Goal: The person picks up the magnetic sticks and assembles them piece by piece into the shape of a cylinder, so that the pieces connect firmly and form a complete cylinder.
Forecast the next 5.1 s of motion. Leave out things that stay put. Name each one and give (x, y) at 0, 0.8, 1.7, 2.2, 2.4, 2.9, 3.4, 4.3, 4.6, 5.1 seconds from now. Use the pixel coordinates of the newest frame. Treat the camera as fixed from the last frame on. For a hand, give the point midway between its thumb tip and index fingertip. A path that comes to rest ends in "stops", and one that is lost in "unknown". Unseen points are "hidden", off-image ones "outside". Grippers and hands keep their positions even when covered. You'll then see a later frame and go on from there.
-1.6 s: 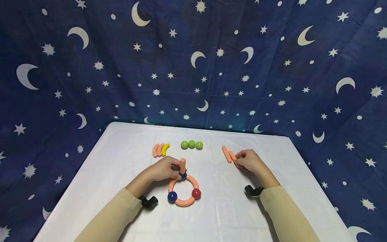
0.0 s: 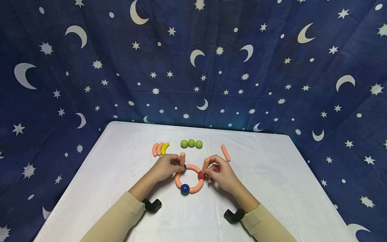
straight pink magnetic stick: (206, 166) (205, 166) (202, 161) (199, 158) stops
straight pink magnetic stick: (226, 153) (226, 153) (226, 153) (226, 153) (226, 153) (225, 153) (225, 157) (212, 173) (206, 178) (203, 180)
left hand: (185, 167) (186, 167) (182, 169) (180, 171) (180, 173) (178, 175) (179, 176) stops
right hand: (206, 168) (205, 168) (214, 162) (226, 154) (228, 152) (226, 152) (226, 157) (213, 173) (206, 179) (202, 182)

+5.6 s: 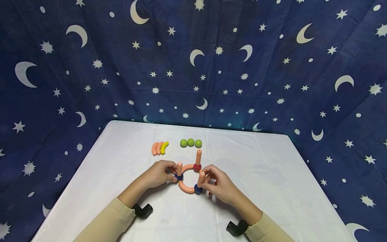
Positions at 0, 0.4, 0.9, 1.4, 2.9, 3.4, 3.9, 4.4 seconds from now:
straight pink magnetic stick: (201, 179) (201, 180) (199, 179) (195, 180) (192, 179) stops
left hand: (179, 177) (180, 177) (179, 175) (179, 171) (179, 168) (179, 169) (175, 157) (183, 142)
right hand: (201, 181) (207, 167) (199, 163) (201, 165) stops

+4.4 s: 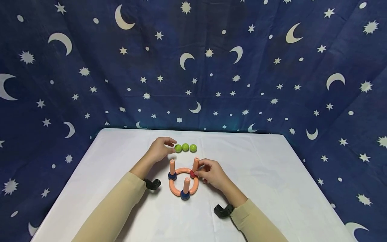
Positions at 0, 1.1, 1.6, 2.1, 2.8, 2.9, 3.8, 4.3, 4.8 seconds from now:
green magnetic ball: (178, 148) (175, 146) (186, 148) (196, 154) stops
left hand: (177, 147) (178, 145) (189, 148) (197, 155) (195, 153) (194, 152) (179, 148) (179, 153) (185, 147)

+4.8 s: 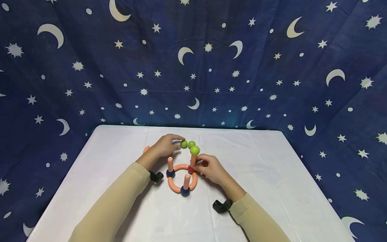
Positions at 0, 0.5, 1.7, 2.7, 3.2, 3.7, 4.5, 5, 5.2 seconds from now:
straight pink magnetic stick: (193, 161) (191, 158) (188, 156) stops
green magnetic ball: (195, 151) (193, 148) (189, 146) stops
green magnetic ball: (184, 144) (182, 148) (175, 153) (159, 153) (155, 149) (173, 159) (187, 169) stops
left hand: (184, 144) (183, 149) (178, 153) (161, 153) (157, 149) (176, 160) (191, 171) stops
right hand: (193, 166) (192, 164) (188, 162) (195, 171) (189, 186) (187, 188) stops

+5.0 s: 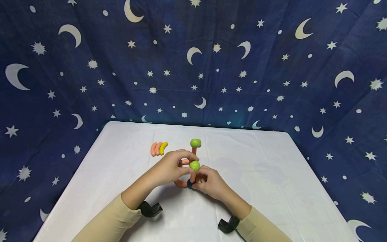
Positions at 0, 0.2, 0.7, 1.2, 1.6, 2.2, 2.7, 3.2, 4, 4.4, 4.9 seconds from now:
straight pink magnetic stick: (193, 176) (193, 176) (193, 175) (193, 175) (193, 174) (194, 177) (197, 179) (200, 181) (204, 181) stops
green magnetic ball: (194, 166) (195, 166) (194, 165) (194, 164) (194, 163) (195, 166) (199, 168) (203, 171) (207, 171) stops
curved pink magnetic stick: (153, 149) (153, 149) (153, 149) (153, 149) (153, 149) (153, 149) (153, 149) (153, 148) (151, 147) (154, 144) (166, 147)
left hand: (197, 169) (197, 169) (196, 169) (196, 168) (195, 165) (175, 148) (156, 145) (152, 148) (147, 150) (152, 147) (165, 149)
right hand: (193, 185) (193, 185) (193, 184) (193, 184) (193, 184) (193, 185) (196, 186) (201, 189) stops

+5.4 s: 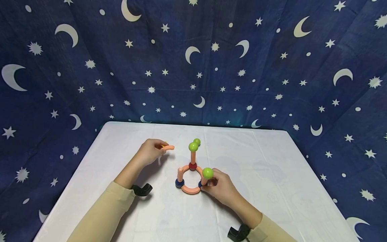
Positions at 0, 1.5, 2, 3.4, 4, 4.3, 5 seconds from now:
straight pink magnetic stick: (204, 182) (206, 177) (206, 177) (207, 174) stops
green magnetic ball: (207, 173) (210, 167) (210, 167) (211, 162) stops
curved pink magnetic stick: (168, 147) (198, 133) (204, 135) (209, 145) (208, 147) stops
left hand: (168, 149) (197, 134) (203, 136) (207, 144) (207, 146) (206, 147) (207, 143)
right hand: (203, 187) (204, 186) (204, 186) (205, 182) stops

